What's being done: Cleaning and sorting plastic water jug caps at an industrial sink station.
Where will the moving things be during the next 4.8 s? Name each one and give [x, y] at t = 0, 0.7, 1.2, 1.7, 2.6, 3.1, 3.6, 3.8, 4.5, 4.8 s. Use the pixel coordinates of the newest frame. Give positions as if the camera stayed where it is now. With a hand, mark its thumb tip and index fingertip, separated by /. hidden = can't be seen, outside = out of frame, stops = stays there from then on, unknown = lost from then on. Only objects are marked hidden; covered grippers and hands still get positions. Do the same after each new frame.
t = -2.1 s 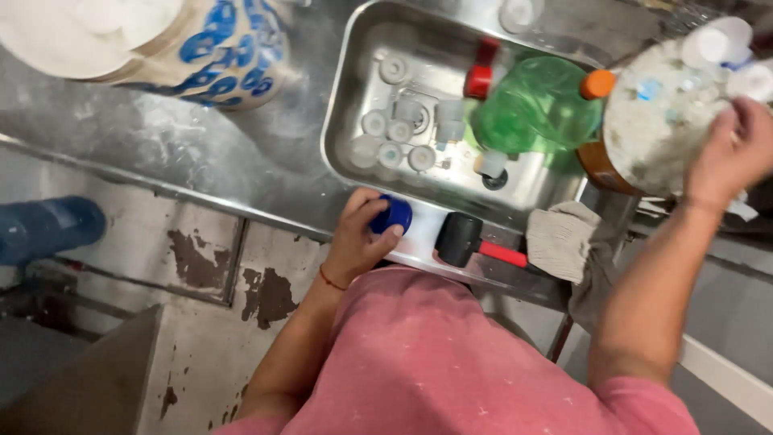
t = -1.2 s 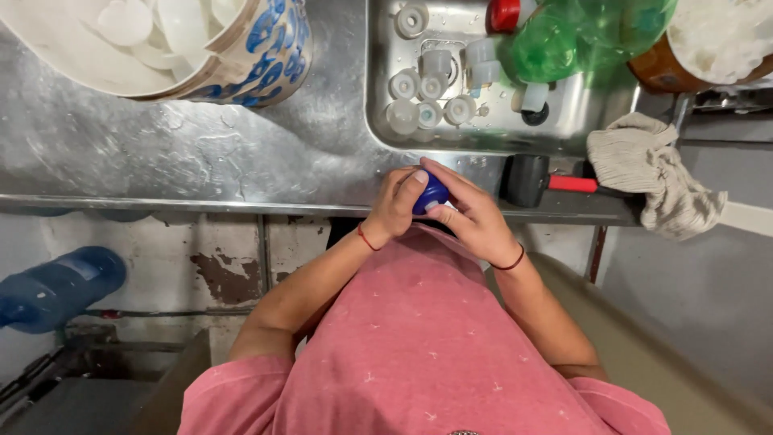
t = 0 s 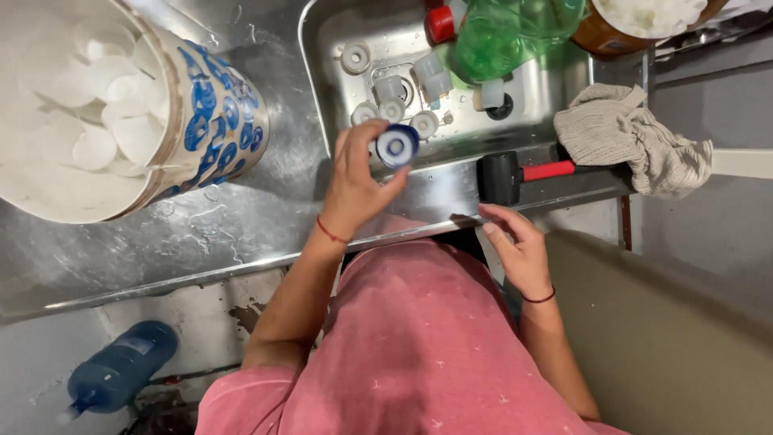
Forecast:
dark blue jug cap: [396, 145] [501, 233] [491, 196] [405, 200] [416, 141] stops
translucent white jug cap: [354, 58] [354, 58] [354, 58] [354, 58] [360, 59] [416, 161] [440, 179] [425, 180] [379, 221] [351, 229]
small white cap plug: hidden hidden hidden hidden hidden hidden hidden outside [422, 227] [403, 230]
left hand: [406, 166]/[384, 129] [362, 208]/[341, 172] [396, 241]/[387, 218] [419, 219]/[400, 181] [352, 72]/[352, 73] [414, 167]/[400, 186] [470, 209]/[420, 196] [451, 195]/[410, 192] [343, 220]/[389, 217] [324, 231]/[358, 229]
right hand: [487, 225]/[483, 207] [467, 264]/[515, 228] [518, 200]/[486, 168] [461, 227]/[445, 207] [598, 201]/[582, 187] outside outside outside [426, 231]/[425, 216] [409, 234]/[410, 225]

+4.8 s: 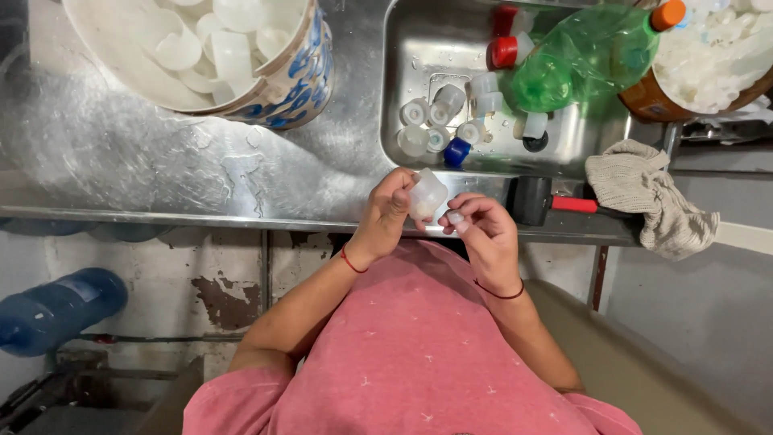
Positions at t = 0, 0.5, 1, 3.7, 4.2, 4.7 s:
translucent white jug cap: [426, 195] [352, 228] [287, 324] hidden hidden hidden
small white cap plug: [454, 217] [439, 209] hidden hidden hidden hidden
left hand: [399, 190]/[416, 203] [384, 232]/[341, 204] [294, 320]/[306, 294] unknown
right hand: [459, 222]/[462, 214] [439, 210]/[437, 200] [321, 354]/[316, 349] outside outside outside

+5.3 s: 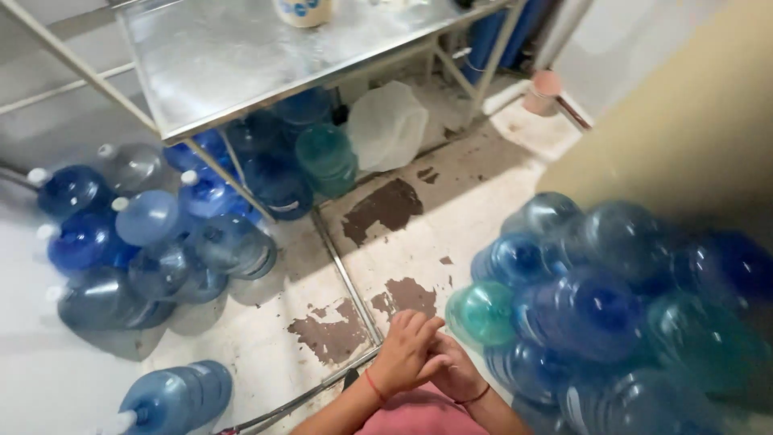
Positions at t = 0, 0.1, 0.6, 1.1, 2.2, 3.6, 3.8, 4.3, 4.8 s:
small white cap plug: hidden hidden [418, 165] [436, 69] outside hidden hidden hidden hidden
left hand: [452, 358]/[442, 325] [434, 327]/[423, 298] [421, 148]/[410, 142] [408, 73]/[405, 75] outside outside [367, 6]/[359, 2] [395, 3]/outside outside
right hand: [423, 345]/[417, 346] [410, 316]/[405, 317] [417, 167]/[413, 162] [436, 67]/[433, 69] outside outside outside outside outside

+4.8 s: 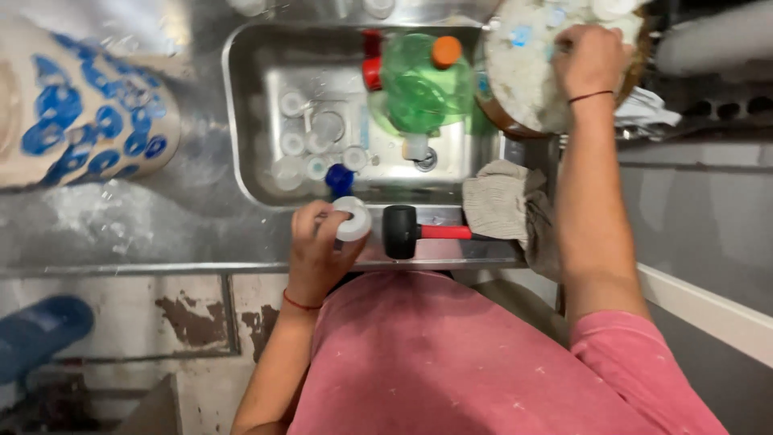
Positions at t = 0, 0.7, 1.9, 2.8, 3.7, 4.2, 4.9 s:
translucent white jug cap: [350, 219] [286, 231] [231, 247] [292, 127] [282, 131] stops
red jug cap: [372, 74] [372, 74] [372, 74] [372, 74] [345, 174] [303, 220] [211, 269]
small white cap plug: hidden [449, 190] [258, 273] hidden hidden hidden hidden
small white cap plug: hidden hidden hidden hidden hidden [565, 97] [307, 262]
left hand: [365, 227]/[346, 216] [290, 239]/[302, 223] [229, 239]/[237, 256] [298, 142]/[282, 118] [363, 179]/[330, 154] [350, 227]/[297, 211] [249, 281]/[241, 259]
right hand: [564, 55]/[558, 40] [453, 189]/[459, 185] [218, 267]/[256, 237] [393, 283]/[394, 268] [554, 42]/[558, 11] [566, 100]/[565, 83] [309, 265]/[318, 260]

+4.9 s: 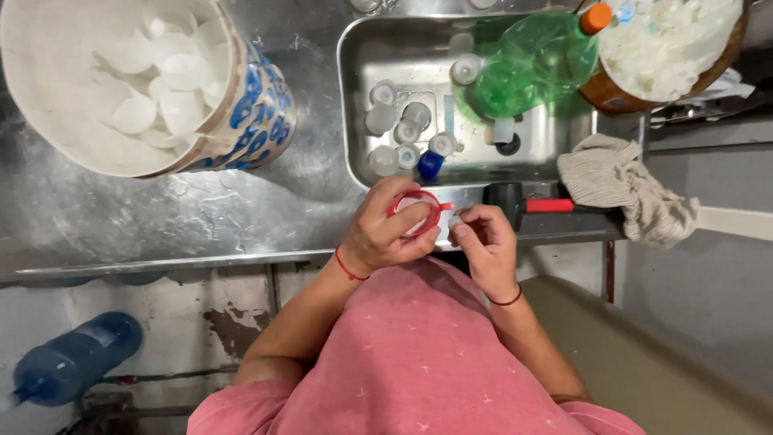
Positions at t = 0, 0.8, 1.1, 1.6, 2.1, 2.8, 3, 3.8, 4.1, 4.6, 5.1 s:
red jug cap: [414, 214] [373, 214] [372, 223] [413, 170] [411, 127] [410, 84] stops
translucent white jug cap: [466, 69] [466, 69] [466, 69] [466, 69] [466, 69] [462, 137] [458, 173] [438, 183] [398, 199] [370, 206] [408, 194]
small white cap plug: [455, 222] [376, 233] hidden hidden hidden hidden hidden hidden hidden hidden hidden
left hand: [441, 227]/[431, 208] [372, 204]/[390, 214] [378, 207]/[390, 215] [427, 177]/[416, 165] [438, 84]/[423, 64] [463, 154]/[453, 154] [465, 188]/[447, 188] [430, 176]/[443, 188] [389, 187]/[402, 201] [379, 205]/[385, 206] [422, 216]/[403, 175]
right hand: [459, 225]/[466, 220] [372, 232]/[388, 226] [370, 235]/[373, 202] [434, 222]/[440, 199] [565, 265]/[562, 252] outside outside [453, 200]/[457, 188] [400, 222]/[410, 180] [369, 214]/[376, 187] [437, 209]/[456, 169]

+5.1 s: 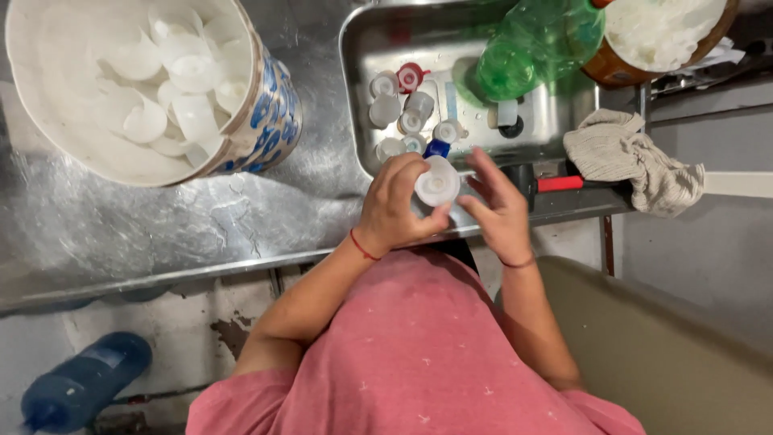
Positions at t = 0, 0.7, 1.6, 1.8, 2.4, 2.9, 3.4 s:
translucent white jug cap: [436, 181] [450, 89] [450, 75] stops
translucent white jug cap: [507, 112] [507, 112] [505, 108] [497, 135] [516, 132] [515, 154] [518, 162]
small light blue cap plug: hidden hidden outside outside [673, 47] outside hidden
left hand: [448, 203]/[427, 163] [451, 103]/[445, 79] [509, 127]/[496, 132] [492, 147]/[488, 151] [517, 143]/[507, 145] [523, 168]/[508, 150] [532, 177]/[508, 179]
right hand: [457, 196]/[474, 154] [579, 210]/[576, 196] outside outside [678, 49]/[682, 48] outside outside

